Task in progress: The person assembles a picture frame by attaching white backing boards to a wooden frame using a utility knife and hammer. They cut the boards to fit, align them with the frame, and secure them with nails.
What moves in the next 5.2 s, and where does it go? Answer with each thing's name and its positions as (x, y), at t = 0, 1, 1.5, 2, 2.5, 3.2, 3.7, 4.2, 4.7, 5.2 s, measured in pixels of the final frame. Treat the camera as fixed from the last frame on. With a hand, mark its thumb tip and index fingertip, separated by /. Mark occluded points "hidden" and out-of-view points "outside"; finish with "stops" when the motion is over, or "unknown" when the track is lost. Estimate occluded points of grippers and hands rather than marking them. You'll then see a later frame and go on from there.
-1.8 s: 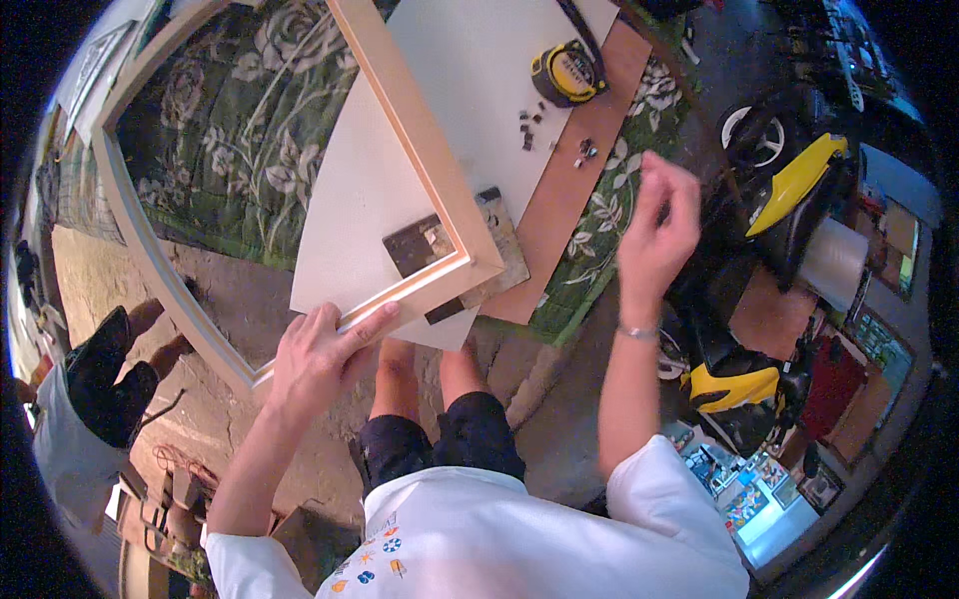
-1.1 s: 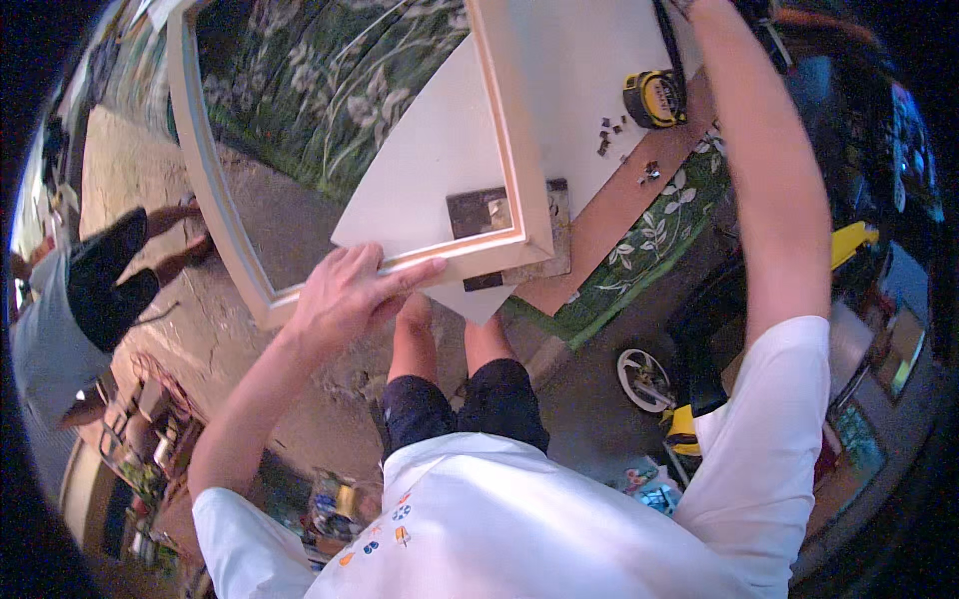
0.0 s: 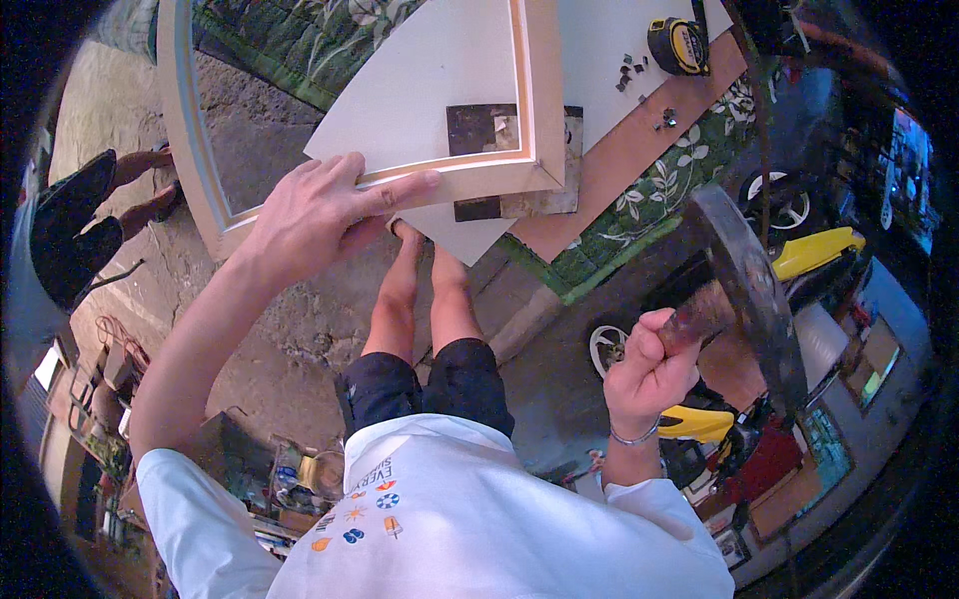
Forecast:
wooden picture frame: (360, 60) (359, 67) (361, 62) (358, 67) (355, 59) (348, 45) (358, 46) (358, 44) (346, 27) (341, 29)
wooden-handled hammer: (716, 307) (623, 253) (584, 230) (695, 338) (647, 274) (601, 226) (674, 309) (648, 228) (613, 161) (622, 140)
left hand: (367, 218)/(434, 177) (375, 224)/(437, 184) (369, 217)/(440, 178) (370, 221)/(437, 180) (370, 218)/(436, 181) (366, 210)/(430, 178) (369, 215)/(434, 179) (371, 211)/(428, 177) (508, 203)/(551, 172) (512, 217)/(539, 187)
right hand: (636, 322)/(637, 310) (602, 291)/(610, 283) (593, 287)/(601, 282) (613, 308)/(612, 308) (593, 293)/(603, 294) (603, 279)/(608, 278) (596, 290)/(605, 295) (601, 270)/(605, 276) (603, 216)/(624, 208) (631, 113)/(639, 104)

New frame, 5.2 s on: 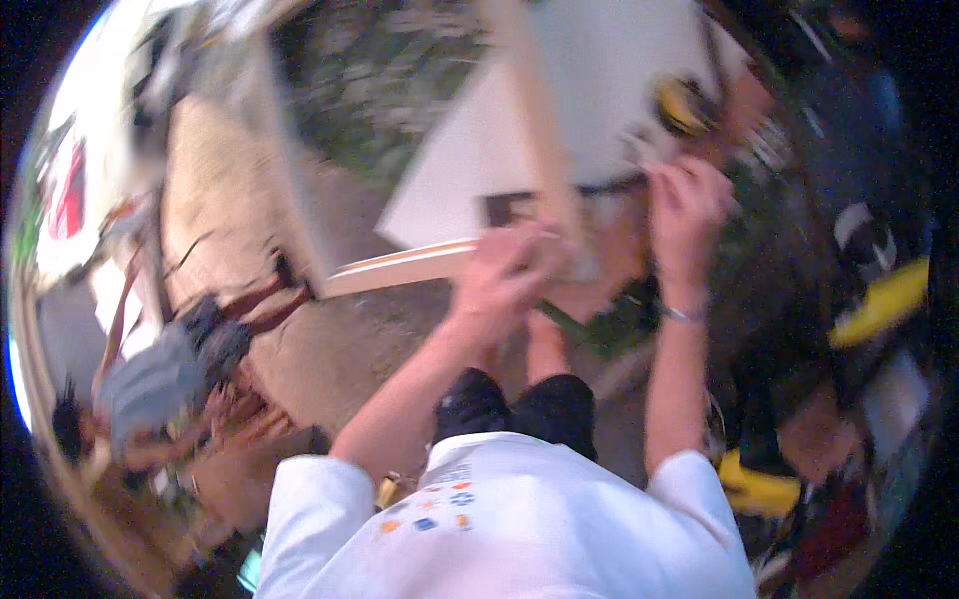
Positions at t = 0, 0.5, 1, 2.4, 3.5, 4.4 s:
wooden picture frame: (405, 120) (392, 58) stops
small metal nail: hidden (611, 249) (561, 270) (582, 323) (218, 373) hidden
left hand: (546, 281)/(565, 256) (590, 273)/(587, 239) (543, 287)/(540, 269) (578, 325)/(578, 320) (218, 371)/(223, 366) (173, 281)/(178, 278)
right hand: (656, 177)/(663, 167) (626, 247)/(633, 243) (558, 271)/(564, 266) (585, 332)/(576, 317) (213, 378)/(214, 373) (161, 255)/(161, 254)

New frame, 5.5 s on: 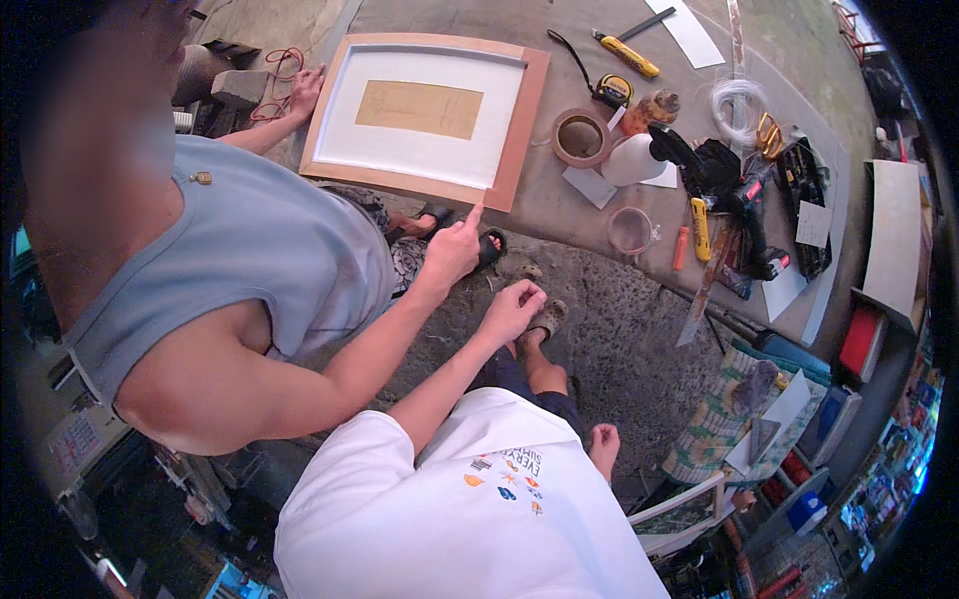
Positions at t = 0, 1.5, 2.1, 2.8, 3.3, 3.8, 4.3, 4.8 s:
wooden picture frame: (677, 517) (677, 517) (677, 517) (677, 517) (677, 517) (677, 517) (677, 517) (628, 519)
small metal nail: hidden hidden hidden (585, 475) (541, 532) (527, 560) (573, 577) (609, 558)
left hand: (542, 296)/(540, 299) (451, 178)/(454, 175) (451, 185)/(449, 175) (580, 482)/(582, 473) (535, 535)/(539, 529) (524, 558)/(527, 554) (569, 578)/(574, 578) (605, 556)/(609, 558)
right hand: (595, 428)/(594, 431) (603, 430)/(602, 433) (600, 428)/(600, 429) (581, 479)/(583, 478) (541, 531)/(541, 530) (529, 567)/(530, 564) (572, 578)/(573, 576) (601, 563)/(606, 563)

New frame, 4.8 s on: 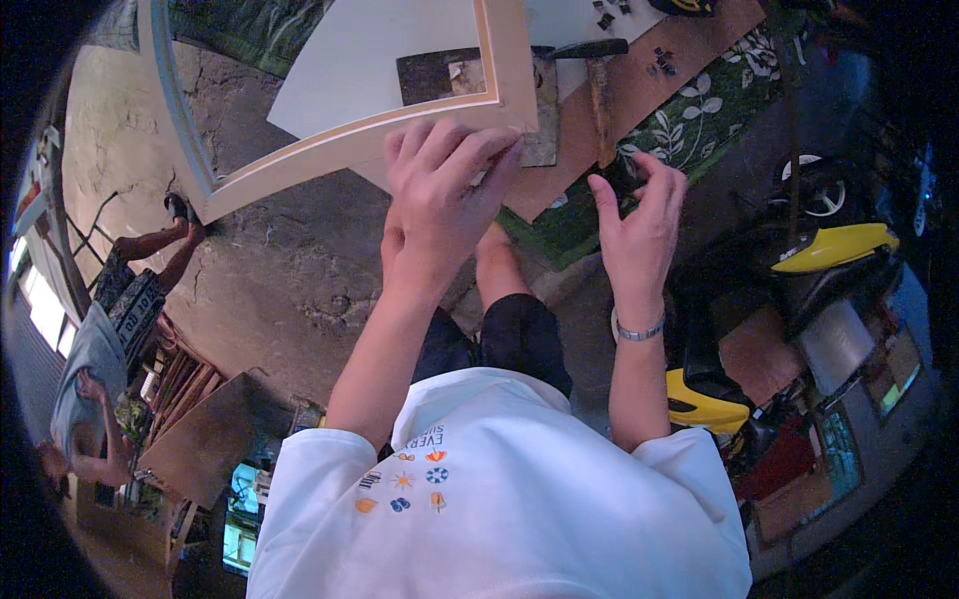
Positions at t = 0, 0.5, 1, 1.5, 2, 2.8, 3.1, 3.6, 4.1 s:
wooden picture frame: (330, 52) (336, 55) (344, 65) (341, 70) (344, 71) (346, 74) (347, 76) (345, 75) (344, 67)
wooden-handled hammer: (602, 112) (645, 117) (618, 188) (597, 190) (599, 188) (597, 186) (594, 186) (616, 186) (624, 196)
left hand: (508, 148)/(508, 139) (511, 149)/(515, 134) (514, 152)/(516, 132) (518, 150)/(517, 133) (521, 150)/(517, 134) (518, 148)/(519, 130) (519, 149)/(520, 131) (519, 150)/(516, 130) (480, 152)/(500, 126)
right hand: (602, 176)/(634, 162) (629, 183)/(632, 177) (603, 254)/(607, 252) (595, 254)/(604, 247) (597, 254)/(608, 246) (600, 250)/(610, 244) (601, 251)/(611, 245) (604, 254)/(616, 245) (616, 257)/(622, 251)

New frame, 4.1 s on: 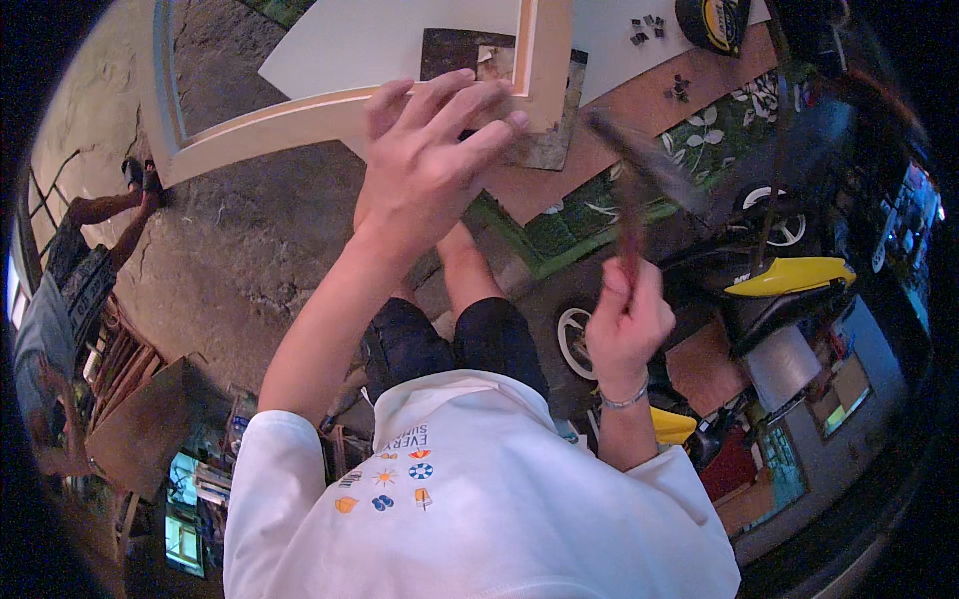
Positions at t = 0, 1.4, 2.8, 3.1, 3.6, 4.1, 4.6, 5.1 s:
wooden picture frame: (348, 33) (342, 7) hidden (793, 6) (750, 40) (770, 56) outside outside
wooden-handled hammer: (632, 210) (630, 200) hidden (608, 174) (608, 174) (608, 174) (614, 174) (619, 173)
left hand: (485, 145)/(513, 121) (500, 148)/(513, 122) (407, 360)/(189, 202) (704, 313)/(762, 261) (562, 219)/(547, 148) (541, 198)/(509, 133) (362, 138)/(298, 95) (327, 129)/(316, 122)
right hand: (611, 269)/(613, 263) (602, 257)/(607, 264) (465, 305)/(570, 126) (871, 359)/(901, 320) (879, 358)/(896, 322) (876, 388)/(898, 333) (350, 166)/outside (610, 211)/(631, 208)

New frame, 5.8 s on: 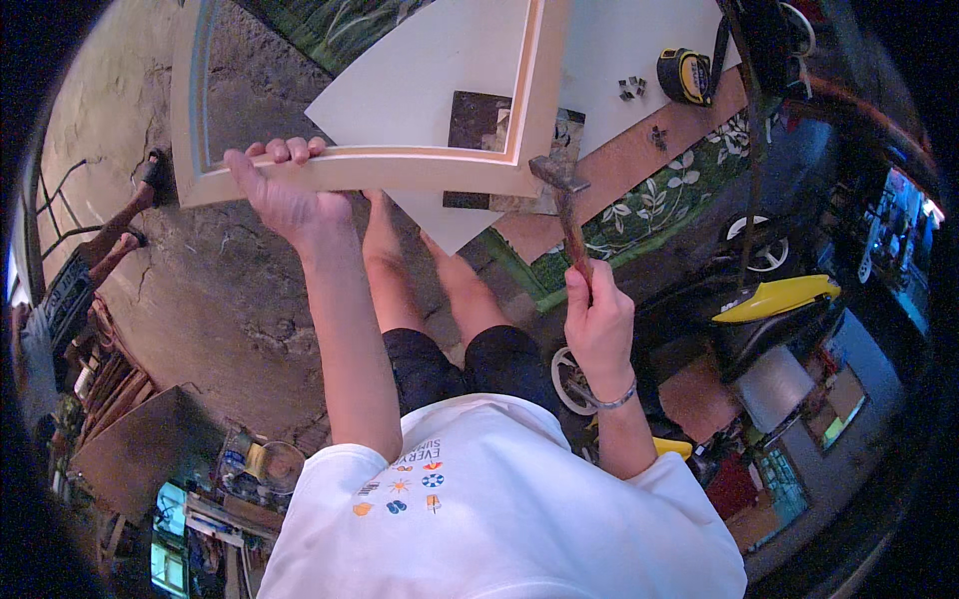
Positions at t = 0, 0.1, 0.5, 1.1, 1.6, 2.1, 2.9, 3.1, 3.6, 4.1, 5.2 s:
wooden picture frame: (367, 52) (364, 55) (365, 64) (368, 59) outside (754, 89) (769, 114) (771, 112) (755, 91) outside (403, 29)
wooden-handled hammer: (569, 222) (592, 224) (585, 244) (650, 215) (598, 179) stops
left hand: (221, 161)/(255, 148) (225, 155)/(256, 152) (226, 155)/(260, 153) (221, 172)/(254, 155) (120, 382)/(137, 161) (558, 228)/(519, 168) (543, 203)/(518, 173) (540, 204)/(515, 176) (529, 231)/(493, 214) (78, 246)/(82, 193) (183, 236)/(179, 223)
right hand: (570, 273)/(581, 267) (586, 284)/(596, 273) (571, 299)/(586, 304) (603, 262)/(606, 261) (575, 371)/(685, 158) (810, 351)/(832, 271) (858, 396)/(852, 308) (856, 384)/(854, 298) (798, 400)/(769, 252) (369, 256)/(396, 195) (648, 160)/(653, 150)

